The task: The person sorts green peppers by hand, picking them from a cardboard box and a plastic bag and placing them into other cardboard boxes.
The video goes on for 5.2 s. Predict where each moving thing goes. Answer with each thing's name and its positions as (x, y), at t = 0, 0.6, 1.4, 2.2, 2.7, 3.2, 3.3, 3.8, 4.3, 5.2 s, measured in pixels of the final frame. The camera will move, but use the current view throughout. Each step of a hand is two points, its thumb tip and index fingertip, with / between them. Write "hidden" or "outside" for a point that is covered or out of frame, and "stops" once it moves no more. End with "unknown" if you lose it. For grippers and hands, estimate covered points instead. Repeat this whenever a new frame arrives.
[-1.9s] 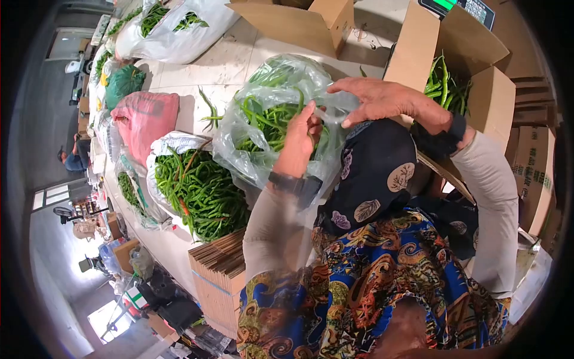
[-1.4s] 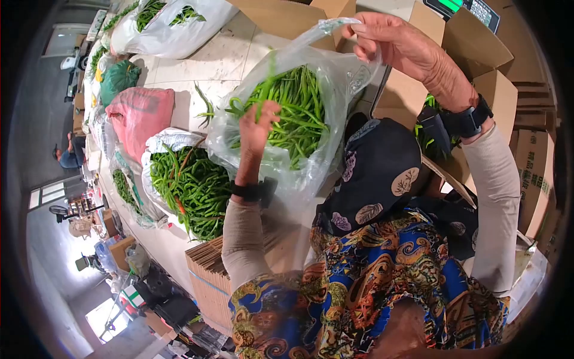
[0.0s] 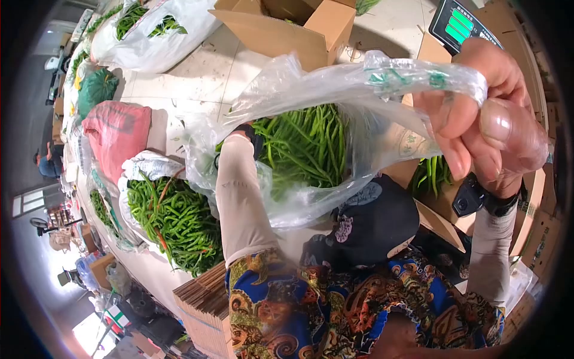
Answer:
clear plastic bag of green peppers: (300, 148) (312, 141) (329, 138) (442, 113) stops
bunch of long green peppers: hidden (273, 131) (274, 132) (202, 101) outside hidden hidden (537, 197) (523, 210) (510, 202)
long green pepper: hidden hidden hidden (252, 162) (260, 260) hidden hidden (549, 228) hidden (516, 183)
left hand: (267, 114)/(259, 92) (271, 116)/(263, 94) (265, 130)/(257, 109) (199, 113)/(180, 84) outside unknown
right hand: (504, 113)/(461, 131) (445, 27)/(412, 32) outside (361, 73)/outside (322, 119)/(223, 14) unknown

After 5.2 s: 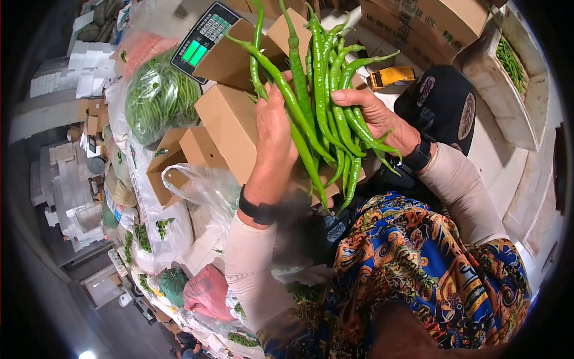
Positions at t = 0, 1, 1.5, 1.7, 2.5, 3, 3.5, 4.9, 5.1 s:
bunch of long green peppers: (327, 103) (367, 106) (385, 112) (381, 111) (357, 118) (359, 119) (355, 119) stops
long green pepper: (291, 103) (265, 132) (288, 110) (288, 110) hidden hidden hidden hidden hidden
slender green pepper: (257, 63) (195, 95) (223, 81) (216, 93) hidden hidden hidden hidden hidden
long green pepper: hidden (339, 77) (356, 74) (355, 73) (298, 102) (285, 120) (262, 116) hidden hidden
long green pepper: hidden hidden hidden hidden (326, 84) (335, 88) (328, 85) (326, 107) (320, 115)
left hand: (277, 78)/(292, 74) (219, 97)/(232, 88) (241, 89)/(244, 91) (237, 104)/(247, 100) (298, 103)/(309, 100) (283, 116)/(293, 109) (257, 120)/(253, 120) (334, 132)/(323, 125) (324, 132)/(321, 124)
right hand: (338, 96)/(309, 88) (377, 72)/(340, 73) (409, 81)/(355, 81) (407, 83)/(353, 82) (353, 99)/(330, 107) (355, 96)/(331, 101) (353, 99)/(329, 107) (342, 104)/(331, 107) (344, 102)/(332, 105)

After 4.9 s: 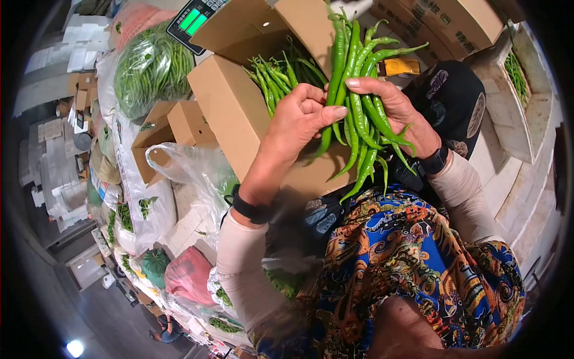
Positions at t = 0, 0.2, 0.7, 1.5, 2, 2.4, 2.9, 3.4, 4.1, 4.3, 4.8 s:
long green pepper: (335, 85) (327, 93) (247, 90) hidden hidden hidden hidden hidden hidden hidden hidden
long green pepper: hidden hidden (346, 77) (297, 81) (268, 79) hidden hidden hidden hidden hidden hidden
curved green pepper: hidden hidden hidden hidden (348, 83) (337, 81) (327, 87) (313, 98) (326, 95) hidden hidden
slender green pepper: hidden hidden hidden hidden hidden hidden hidden hidden hidden (328, 82) (311, 73)
left hand: (341, 111)/(328, 105) (331, 110)/(326, 102) (257, 91)/(252, 87) (302, 98)/(302, 98) (280, 99)/(279, 106) (335, 109)/(331, 107) (339, 103)/(339, 105) (317, 95)/(320, 91) (341, 108)/(333, 93) (345, 113)/(333, 97) (304, 94)/(308, 89)
right hand: (352, 83)/(339, 86) (354, 82)/(340, 83) (356, 80)/(340, 81) (350, 85)/(341, 89) (362, 79)/(343, 84) (357, 87)/(343, 91) (354, 90)/(338, 68) (364, 75)/(340, 67) (355, 83)/(330, 71) (350, 77)/(328, 74) (355, 73)/(333, 71)

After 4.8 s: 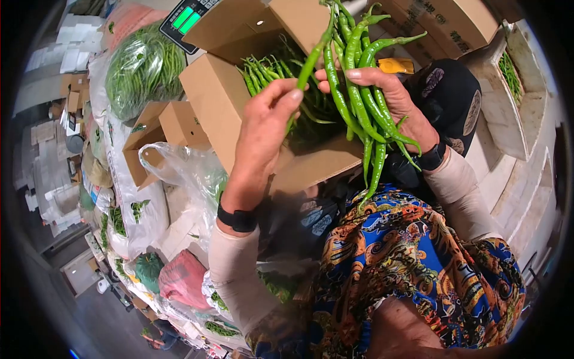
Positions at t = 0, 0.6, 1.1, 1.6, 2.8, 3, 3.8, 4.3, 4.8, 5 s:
bunch of long green peppers: (363, 94) (367, 95) (353, 97) (337, 96) (358, 93) (356, 104) (358, 96) (363, 95) (366, 92) (361, 91)
slender green pepper: (307, 72) (314, 106) (287, 76) (255, 82) hidden hidden hidden hidden hidden hidden
curved green pepper: hidden hidden hidden hidden hidden hidden (345, 92) (279, 71) (284, 94) hidden
left hand: (300, 92)/(304, 88) (306, 133)/(316, 125) (301, 90)/(298, 74) (250, 35)/(255, 30) (291, 49)/(281, 42) (348, 88)/(337, 76) (289, 66)/(274, 55) (285, 73)/(280, 72) (276, 82)/(265, 79) (326, 82)/(319, 85)
right hand: (352, 71)/(329, 69) (356, 84)/(337, 67) (342, 113)/(315, 89) (336, 126)/(301, 95) (351, 70)/(334, 73) (351, 59)/(328, 71) (352, 60)/(334, 64) (351, 72)/(336, 73) (361, 65)/(341, 68) (355, 71)/(334, 69)

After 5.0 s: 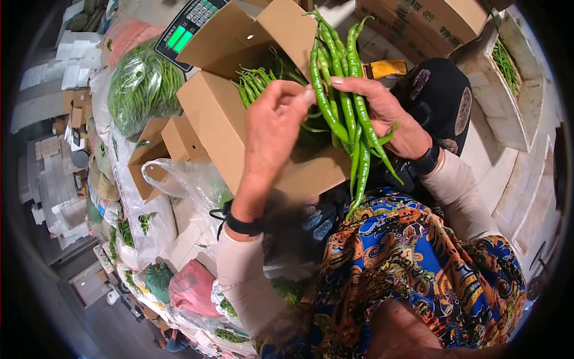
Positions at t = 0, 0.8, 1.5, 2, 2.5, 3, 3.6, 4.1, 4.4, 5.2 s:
bunch of long green peppers: (345, 101) (344, 103) (342, 104) (331, 109) (317, 120) (295, 128) (298, 116) (309, 107) (330, 88) (328, 81)
long green pepper: (321, 94) (272, 83) hidden hidden hidden hidden hidden hidden hidden hidden
thin hooked green pepper: hidden (357, 76) (355, 69) (352, 79) (341, 86) (466, 44) hidden hidden hidden hidden
long green pepper: hidden hidden hidden hidden hidden hidden hidden hidden (326, 102) (320, 91)
left hand: (310, 95)/(305, 98) (273, 97)/(277, 92) (339, 114)/(329, 108) (322, 104)/(321, 107) (323, 84)/(312, 74) (280, 82)/(270, 77) (275, 67)/(279, 52) (305, 72)/(278, 56) (293, 80)/(291, 83) (311, 83)/(305, 84)
right hand: (338, 82)/(319, 81) (329, 85)/(318, 84) (329, 70)/(317, 77) (340, 67)/(310, 79) (326, 119)/(313, 121) (439, 43)/(422, 41) (365, 56)/(326, 56) (302, 138)/(288, 130) (316, 117)/(305, 106) (315, 115)/(309, 102)

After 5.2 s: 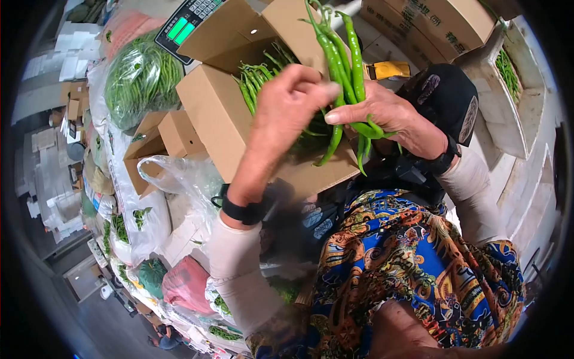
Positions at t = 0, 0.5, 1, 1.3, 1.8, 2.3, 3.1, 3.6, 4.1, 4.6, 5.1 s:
bunch of long green peppers: (348, 85) (364, 77) (350, 82) (361, 78) (365, 78) (356, 84) (347, 101) (279, 103) (299, 97) (305, 90) (258, 113)
long green pepper: (337, 94) (268, 100) hidden hidden hidden hidden hidden hidden hidden hidden hidden
curved green pepper: hidden (369, 104) (341, 114) (311, 107) (272, 104) hidden hidden hidden hidden hidden hidden
long green pepper: hidden hidden hidden hidden (351, 84) (315, 91) hidden hidden hidden hidden hidden
left hand: (329, 85)/(320, 85) (252, 75)/(261, 73) (283, 59)/(281, 61) (312, 80)/(312, 84) (276, 84)/(268, 94) (303, 73)/(305, 76) (329, 80)/(331, 81) (257, 69)/(270, 59) (275, 67)/(283, 54) (319, 83)/(306, 74) (258, 93)/(249, 82)
right hand: (335, 120)/(325, 105) (354, 78)/(338, 75) (339, 105)/(327, 94) (340, 88)/(334, 86) (349, 78)/(334, 79) (336, 94)/(325, 95) (327, 107)/(315, 113) (351, 67)/(350, 82) (318, 104)/(309, 106) (313, 125)/(313, 95) (323, 94)/(314, 96)

